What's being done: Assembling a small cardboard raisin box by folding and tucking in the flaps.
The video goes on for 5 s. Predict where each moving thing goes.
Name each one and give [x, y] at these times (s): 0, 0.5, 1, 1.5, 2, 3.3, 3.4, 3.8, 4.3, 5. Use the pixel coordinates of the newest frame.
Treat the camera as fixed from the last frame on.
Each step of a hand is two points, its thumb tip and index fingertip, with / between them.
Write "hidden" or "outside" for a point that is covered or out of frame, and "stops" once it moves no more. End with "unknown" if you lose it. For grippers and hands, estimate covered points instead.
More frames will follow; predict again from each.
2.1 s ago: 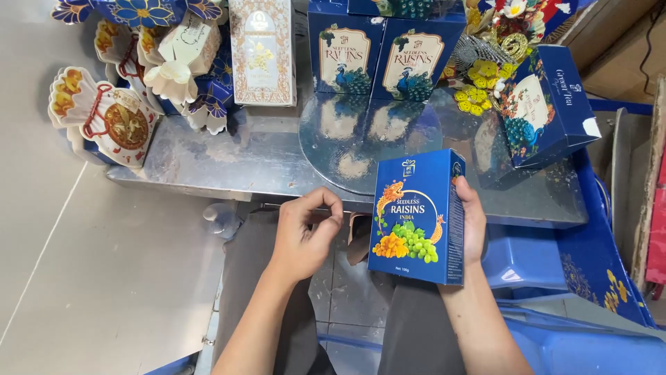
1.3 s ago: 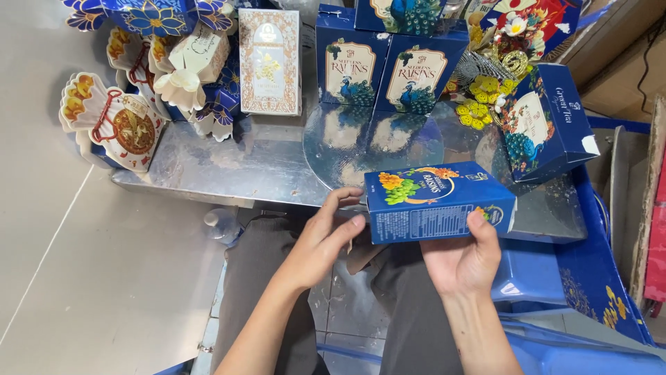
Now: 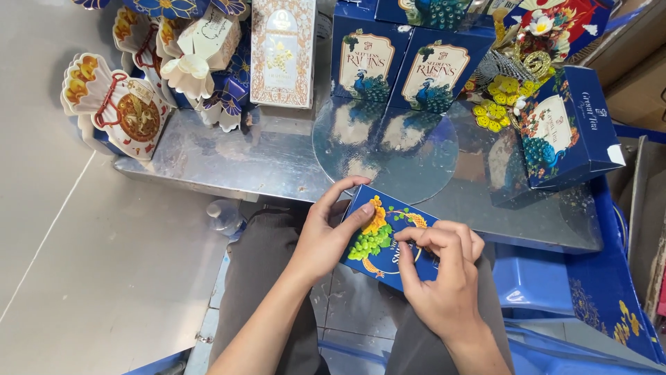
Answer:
blue raisin box with grapes and dragon: [390, 240] [400, 243] [403, 250] [406, 251] [398, 254] [404, 247] [403, 238] [418, 218] [404, 201] [416, 210]
left hand: [372, 205]/[372, 184] [367, 208]/[364, 191] [370, 220]/[367, 202] [376, 220]/[371, 201] [367, 226]/[365, 208] [377, 224]/[369, 202] [379, 228]/[369, 202] [393, 232]/[379, 205] [353, 199]/[335, 179] [385, 210]/[366, 186]
right hand: [404, 244]/[420, 246] [403, 251]/[414, 255] [416, 269]/[409, 279] [428, 259]/[426, 275] [419, 266]/[414, 281] [407, 256]/[433, 263] [410, 251]/[437, 260] [435, 236]/[447, 271] [413, 239]/[439, 266] [420, 229]/[432, 253]

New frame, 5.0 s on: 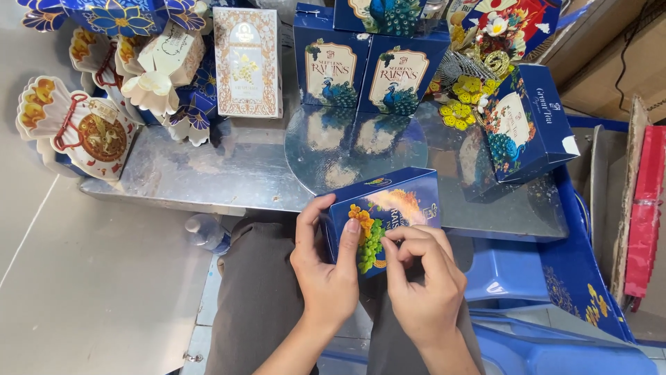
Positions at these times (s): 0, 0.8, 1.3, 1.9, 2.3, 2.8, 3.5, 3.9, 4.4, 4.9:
blue raisin box with grapes and dragon: [383, 221] [384, 217] [370, 220] [330, 196] [360, 217] [371, 223] [353, 216] [366, 224] [379, 229] [346, 208]
left hand: [352, 223]/[333, 200] [376, 230]/[363, 210] [331, 215]/[312, 192] [292, 198]/[270, 178] [336, 219]/[318, 195] [359, 231]/[346, 208] [310, 209]/[294, 192] [337, 218]/[318, 194] [353, 227]/[335, 202] [302, 203]/[285, 186]
right hand: [389, 239]/[400, 263] [396, 240]/[404, 262] [424, 231]/[438, 261] [359, 262]/[355, 252] [367, 236]/[365, 233] [377, 242]/[382, 244] [474, 218]/[463, 203] [364, 234]/[371, 229] [403, 228]/[398, 231] [394, 239]/[403, 260]

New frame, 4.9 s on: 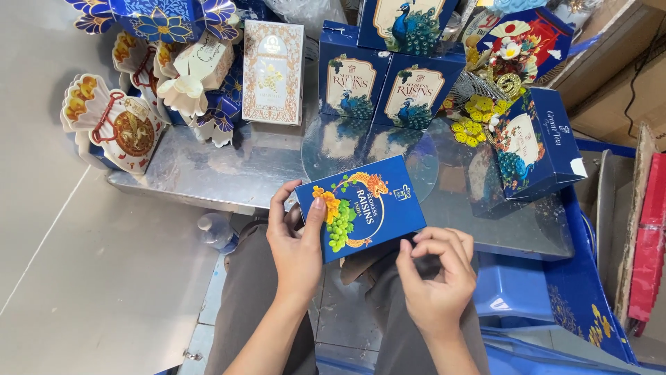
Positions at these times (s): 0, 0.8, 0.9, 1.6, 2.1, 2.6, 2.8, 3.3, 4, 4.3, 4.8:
blue raisin box with grapes and dragon: [360, 208] [377, 216] [375, 217] [368, 229] [351, 207] [352, 198] [369, 207] [396, 191] [389, 213] [390, 215] [392, 226]
left hand: [320, 201]/[303, 185] [361, 221]/[346, 197] [362, 223]/[348, 199] [348, 222]/[334, 198] [310, 194]/[295, 179] [304, 191]/[288, 177] [320, 200]/[306, 181] [369, 225]/[344, 251] [384, 238]/[381, 216] [383, 237]/[383, 213] [385, 235]/[384, 229]
right hand: [405, 240]/[413, 260] [384, 231]/[384, 229] [383, 231]/[382, 230] [451, 226]/[446, 223] [400, 261]/[398, 281] [346, 285]/[358, 276] [388, 254]/[383, 217] [470, 243]/[429, 189] [426, 235]/[428, 209] [425, 237]/[431, 207] [420, 245]/[435, 209]

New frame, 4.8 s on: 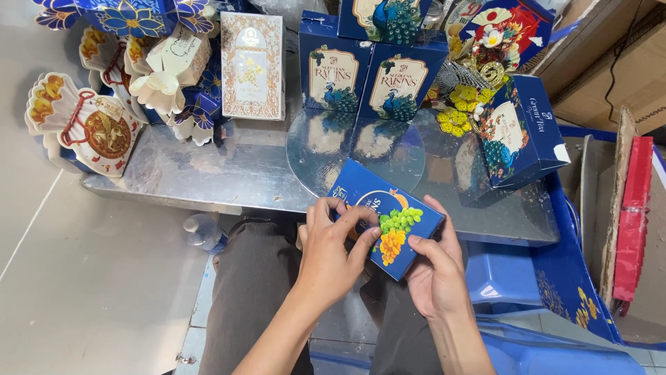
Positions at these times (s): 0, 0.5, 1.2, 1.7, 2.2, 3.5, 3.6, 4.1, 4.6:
left hand: [375, 228]/[375, 221] [373, 228]/[372, 216] [367, 228]/[364, 214] [365, 226]/[365, 220] [367, 225]/[363, 220] [365, 227]/[350, 223] [367, 226]/[345, 231] [358, 224]/[359, 223] [368, 226]/[369, 222]
right hand: [411, 236]/[425, 200] [409, 234]/[423, 197] [402, 236]/[418, 197] [398, 235]/[416, 196] [397, 234]/[414, 196] [395, 236]/[413, 200] [397, 235]/[414, 200] stops

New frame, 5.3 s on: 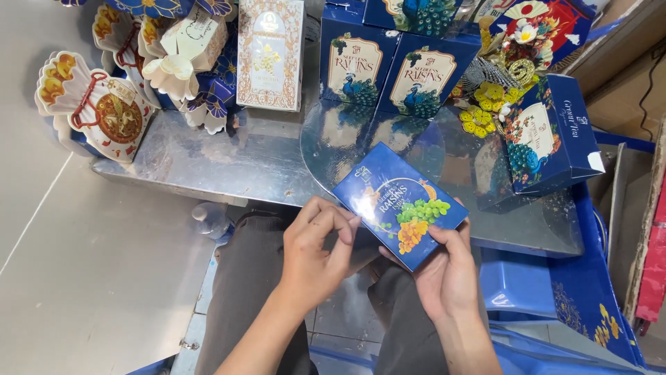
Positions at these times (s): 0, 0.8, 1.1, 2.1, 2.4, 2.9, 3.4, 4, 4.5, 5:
blue raisin box with grapes and dragon: [400, 206] [385, 224] [380, 225] [390, 222] [388, 222] [387, 223] [387, 220] [392, 218] [396, 226] [390, 224]
left hand: [353, 221]/[345, 241] [377, 216]/[342, 172] [365, 204]/[350, 184] [387, 229]/[387, 225] [386, 231]/[381, 228] [385, 232]/[386, 232] [384, 231]/[392, 221] [385, 227]/[357, 204] [368, 204]/[354, 166] [370, 206]/[353, 175]
right hand: [432, 227]/[448, 201] [415, 242]/[426, 199] [412, 240]/[425, 199] [421, 238]/[438, 203] [419, 238]/[437, 203] [419, 240]/[438, 204] [418, 239]/[440, 202] [424, 236]/[441, 199] [436, 234]/[476, 200] [413, 251]/[420, 237]

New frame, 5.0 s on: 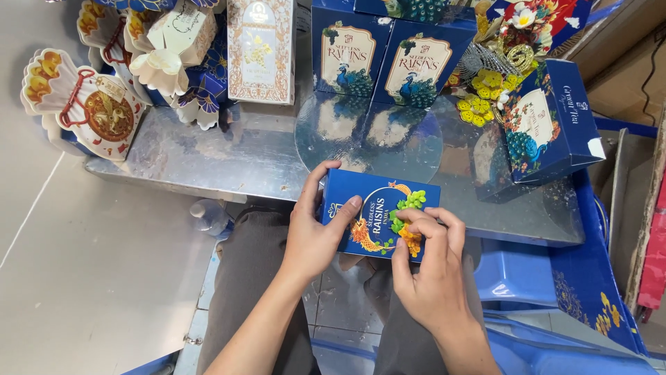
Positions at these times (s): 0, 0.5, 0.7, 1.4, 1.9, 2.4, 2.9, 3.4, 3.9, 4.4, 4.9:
blue raisin box with grapes and dragon: [379, 216] [374, 221] [373, 224] [379, 226] [375, 230] [379, 227] [381, 227] [379, 229] [384, 228] [386, 227] [373, 215]
left hand: [358, 198]/[341, 167] [352, 203]/[334, 177] [350, 206]/[334, 182] [360, 210]/[336, 185] [355, 219]/[331, 197] [359, 216]/[335, 193] [362, 220]/[336, 196] [359, 222]/[333, 199] [364, 224]/[338, 200] [365, 221]/[339, 195] [332, 201]/[313, 173]
right hand: [403, 242]/[410, 228] [400, 244]/[401, 241] [397, 243]/[402, 244] [401, 239]/[420, 238] [408, 239]/[422, 257] [412, 237]/[427, 249] [410, 234]/[424, 258] [395, 244]/[416, 274] [406, 239]/[423, 266] [404, 250]/[418, 287] [450, 228]/[474, 247]

